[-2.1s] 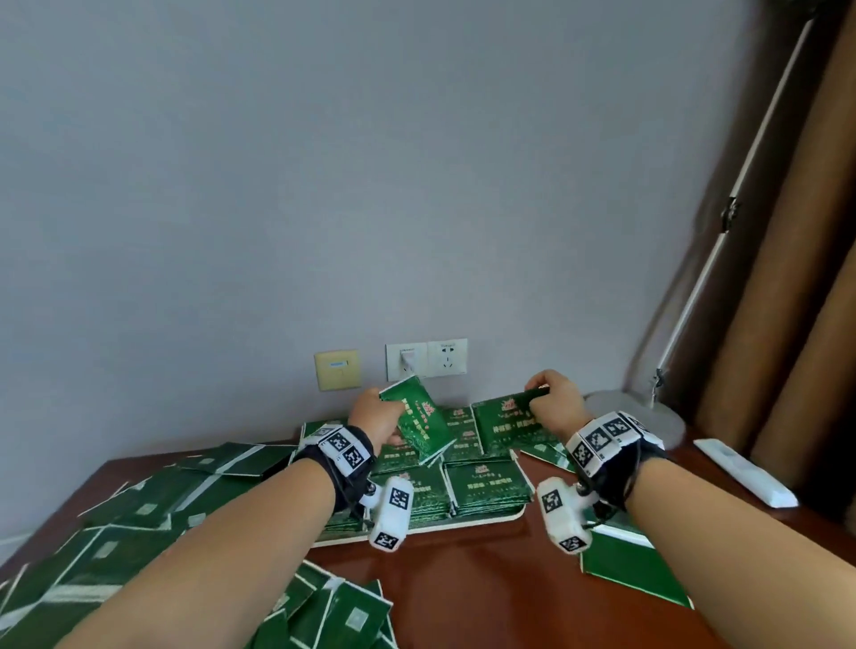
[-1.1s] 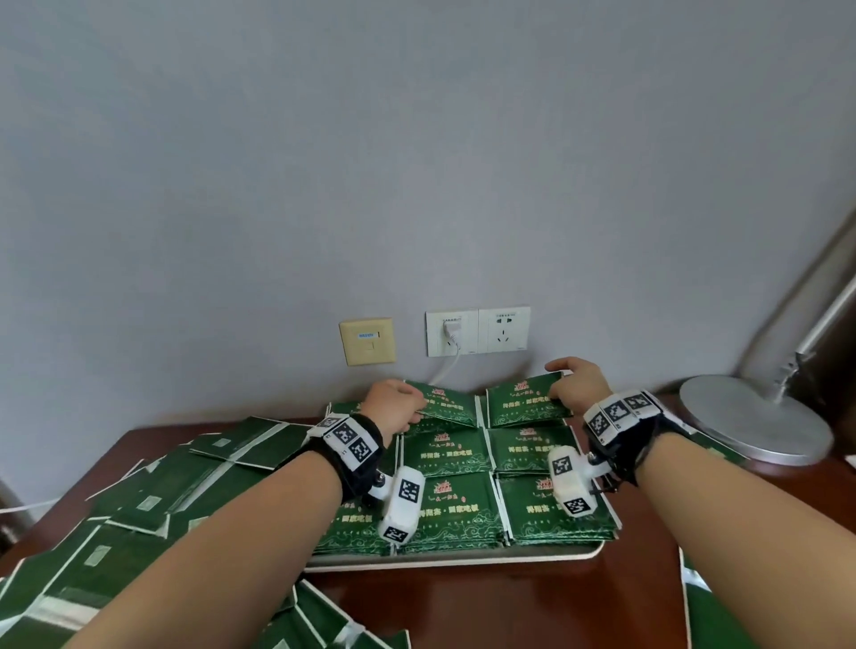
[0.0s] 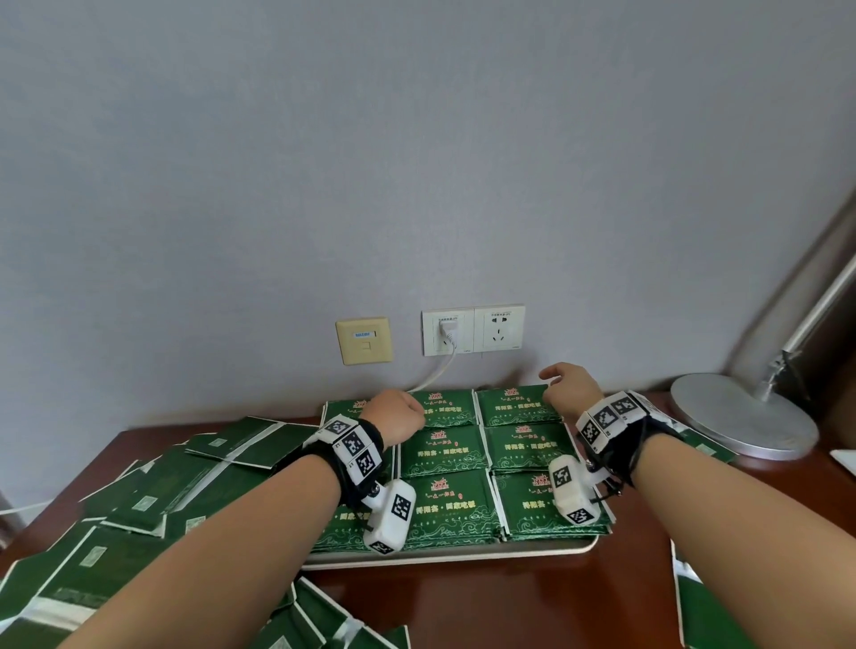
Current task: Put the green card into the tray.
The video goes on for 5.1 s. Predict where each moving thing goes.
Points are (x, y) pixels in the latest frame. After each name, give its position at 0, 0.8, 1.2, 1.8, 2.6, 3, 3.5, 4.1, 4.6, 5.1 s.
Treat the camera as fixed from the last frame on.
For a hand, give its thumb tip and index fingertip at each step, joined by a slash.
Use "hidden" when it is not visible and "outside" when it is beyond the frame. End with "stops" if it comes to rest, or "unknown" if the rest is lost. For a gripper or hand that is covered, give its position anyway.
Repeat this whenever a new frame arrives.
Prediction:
green card: (705, 446) (705, 446) (705, 446) (705, 446) (705, 446) (693, 450) (756, 544) (747, 626) (758, 634) outside
green card: (701, 602) (701, 602) (701, 602) (701, 602) (720, 600) (736, 605) outside outside outside outside
left hand: (418, 421)/(426, 416) (506, 442)/(520, 424) (649, 479)/(659, 459) (683, 500)/(697, 488) (686, 502)/(690, 475) (675, 490)/(681, 470) (705, 500)/(730, 503) (672, 564)/(676, 566) (714, 632)/(696, 605) outside/(735, 617)
right hand: (553, 398)/(539, 377) (661, 429)/(658, 405) (842, 516)/(838, 483) (807, 568)/(794, 523) (774, 580)/(768, 539) (807, 596)/(801, 556) outside outside outside outside

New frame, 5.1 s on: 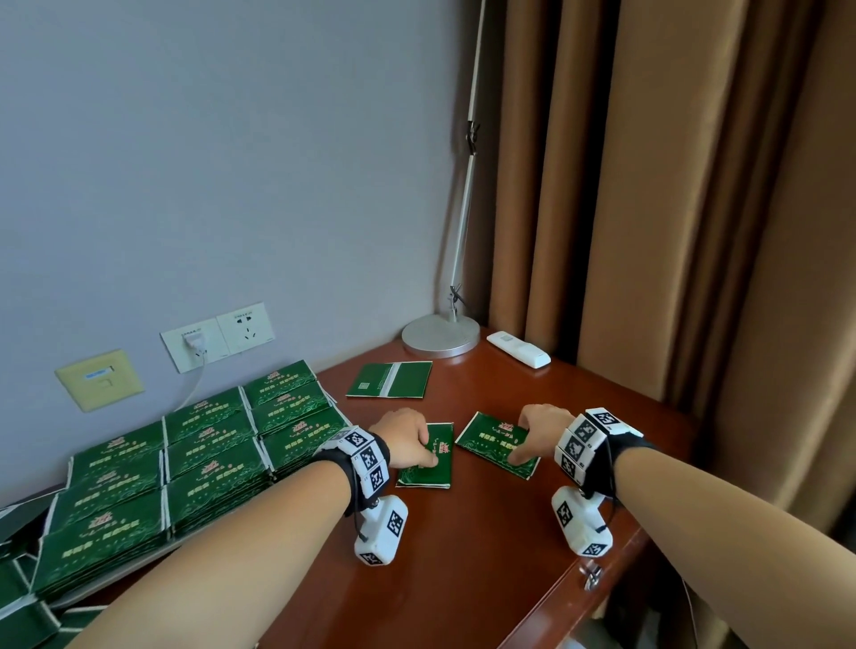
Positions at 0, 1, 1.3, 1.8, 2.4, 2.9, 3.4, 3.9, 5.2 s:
green card: (429, 456) (413, 480) (373, 465) (249, 434) (215, 463) (231, 462) (234, 462) (236, 464) (212, 473)
green card: (498, 443) (477, 438) (428, 409) (336, 396) (298, 431) (291, 440) (282, 439) (279, 439) (299, 437)
left hand: (437, 457)/(424, 444) (414, 478)/(411, 428) (361, 444)/(366, 411) (206, 426)/(214, 416) (184, 484)/(178, 479) (224, 480)/(218, 453) (228, 490)/(239, 449) (234, 488)/(241, 450) (341, 430)/(340, 414)
right hand: (506, 461)/(520, 427) (503, 437)/(490, 413) (454, 404)/(441, 378) (367, 377)/(365, 355) (332, 412)/(323, 404) (310, 443)/(310, 414) (307, 454)/(293, 425) (301, 453)/(290, 426) (416, 425)/(420, 414)

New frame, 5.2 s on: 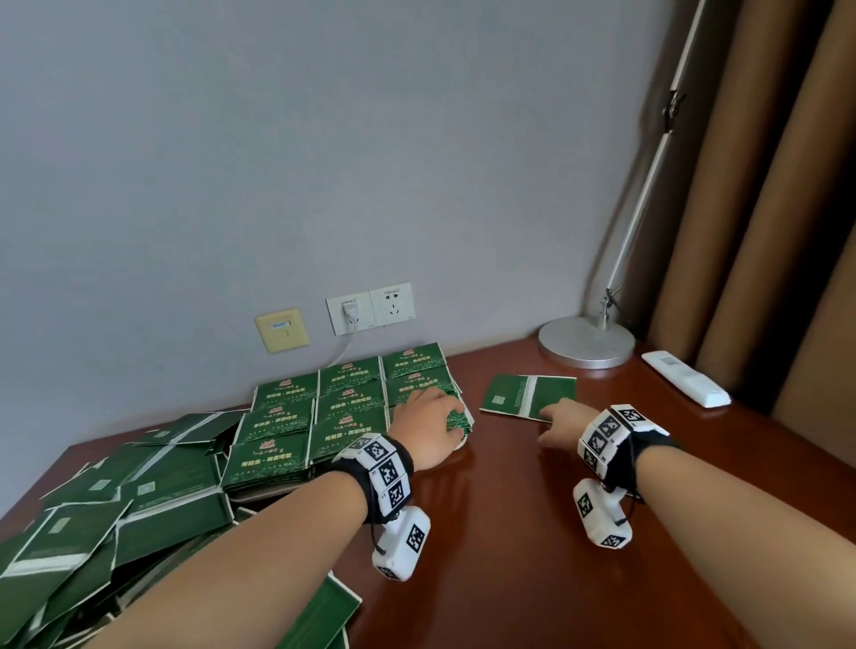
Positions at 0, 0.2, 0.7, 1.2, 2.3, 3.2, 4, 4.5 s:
green card: (528, 396) (536, 430) (553, 458) (546, 478) (390, 563) (397, 551) (418, 542) (450, 529)
green card: hidden hidden hidden hidden (276, 586) (288, 573) (319, 537) (343, 545)
left hand: (462, 425)/(463, 407) (486, 439)/(487, 419) (499, 453)/(503, 434) (462, 462)/(467, 442) (283, 550)/(296, 520) (311, 572)/(318, 520) (330, 508)/(354, 464) (338, 512)/(349, 468)
right hand: (539, 437)/(545, 426) (562, 457)/(569, 445) (582, 463)/(593, 447) (574, 490)/(566, 434) (402, 559)/(396, 530) (411, 559)/(400, 508) (433, 539)/(418, 485) (464, 520)/(452, 474)

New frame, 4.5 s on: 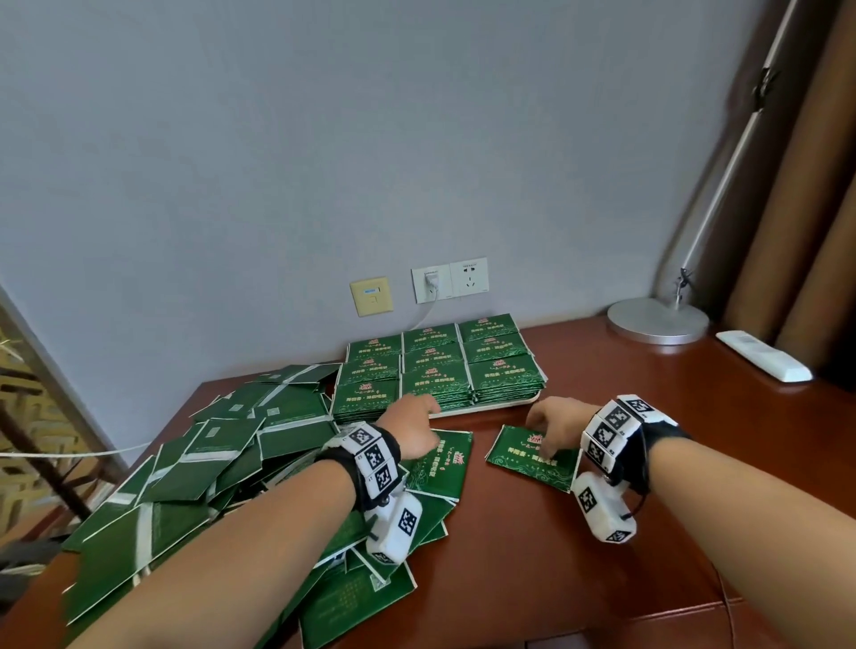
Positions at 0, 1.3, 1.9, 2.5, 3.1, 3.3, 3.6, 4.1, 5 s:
green card: (531, 458) (527, 448) (485, 387) (440, 337) (404, 342) (391, 347) (379, 360) (373, 365) (362, 368)
green card: (437, 464) (439, 465) (419, 431) (363, 349) (370, 338) (367, 339) (370, 339) (373, 342) (365, 346)
left hand: (433, 438)/(440, 405) (454, 467)/(447, 426) (411, 403)/(406, 383) (342, 351)/(331, 332) (358, 345)/(349, 331) (353, 349)/(348, 333) (347, 349)/(355, 340) (353, 354)/(358, 344) (343, 377)/(350, 369)
right hand: (541, 455)/(529, 420) (538, 447)/(521, 417) (503, 377)/(489, 353) (453, 325)/(449, 308) (419, 328)/(416, 318) (406, 335)/(403, 326) (390, 349)/(394, 337) (384, 355)/(389, 343) (406, 386)/(407, 379)

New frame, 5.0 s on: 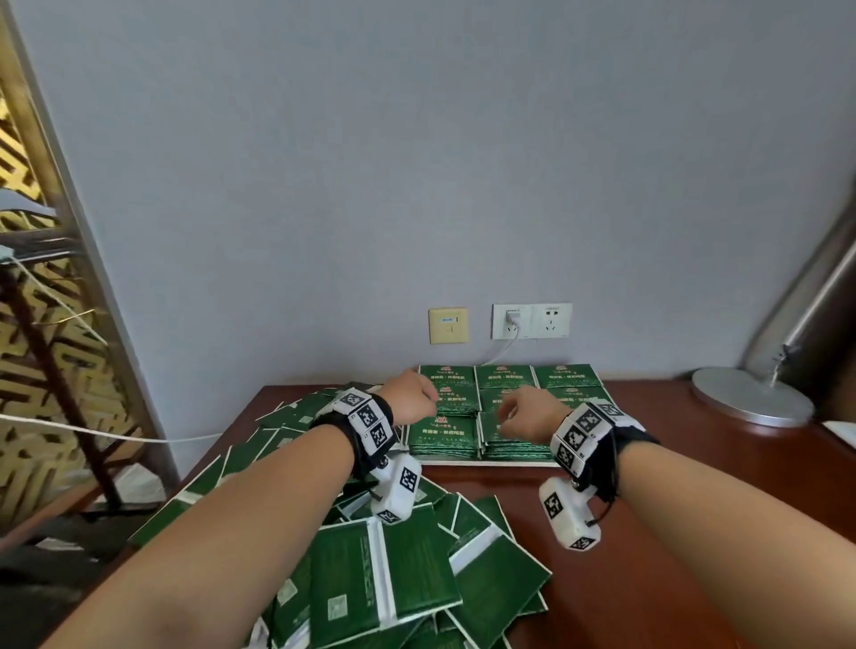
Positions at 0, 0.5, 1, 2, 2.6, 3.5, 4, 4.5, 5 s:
green card: (381, 573) (381, 573) (399, 549) (403, 550) (433, 502) (463, 506) (463, 519) (466, 525) (461, 515)
green card: (490, 569) (490, 569) (486, 565) (490, 556) (532, 501) (559, 508) (559, 519) (565, 518) (566, 492)
left hand: (432, 408)/(438, 400) (432, 503)/(432, 479) (420, 538)/(422, 498) (419, 536)/(418, 496) (440, 470)/(440, 448) (449, 483)/(456, 470) (434, 505)/(458, 505) (470, 539)/(463, 496) (464, 528)/(464, 487)
right hand: (499, 429)/(498, 420) (489, 517)/(489, 495) (475, 541)/(484, 499) (471, 514)/(476, 497) (553, 482)/(549, 461) (599, 492)/(580, 491) (620, 508)/(593, 505) (588, 525)/(586, 487) (590, 488)/(583, 461)

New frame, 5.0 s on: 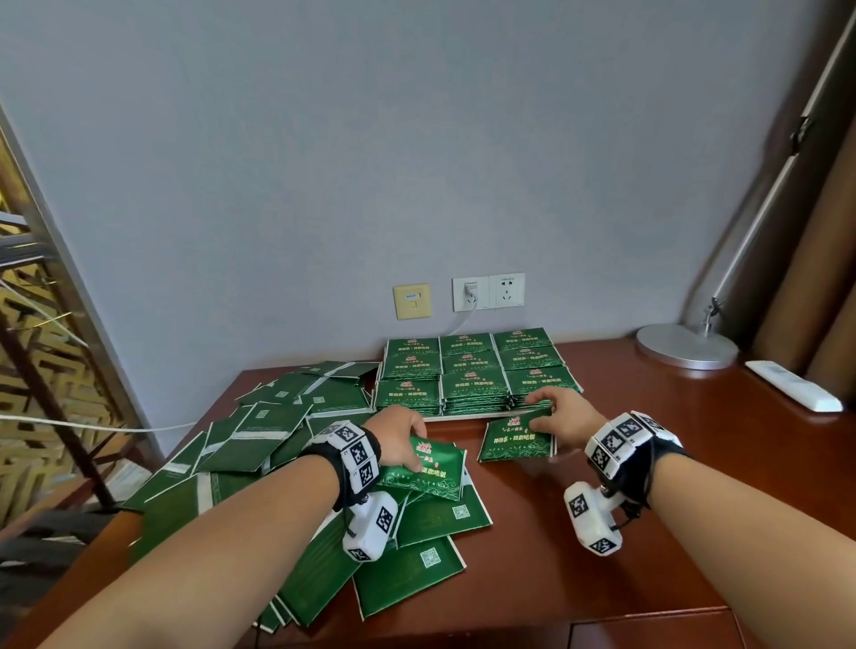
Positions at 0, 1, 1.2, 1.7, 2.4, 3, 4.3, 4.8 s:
green card: (428, 467) (401, 385) (407, 384) stops
green card: (516, 436) (489, 360) (479, 356) (466, 359) stops
green card: (444, 513) (444, 513) (444, 513) (444, 513) (444, 513) (444, 513) (449, 498) (478, 478)
green card: hidden (361, 456) (361, 456) (361, 456) (361, 456) (361, 456) (377, 493) (379, 499)
left hand: (422, 468)/(424, 436) (387, 373)/(386, 361) (392, 375)/(390, 365) (401, 380)/(394, 375) (407, 385)/(391, 380) (399, 370)/(392, 372) (388, 469)/(393, 459) (410, 482)/(417, 473)
right hand: (532, 427)/(526, 405) (502, 355)/(502, 341) (491, 351)/(492, 337) (479, 355)/(481, 343) (476, 365)/(473, 359) (478, 360)/(473, 350) (442, 474)/(438, 436) (494, 446)/(487, 427)

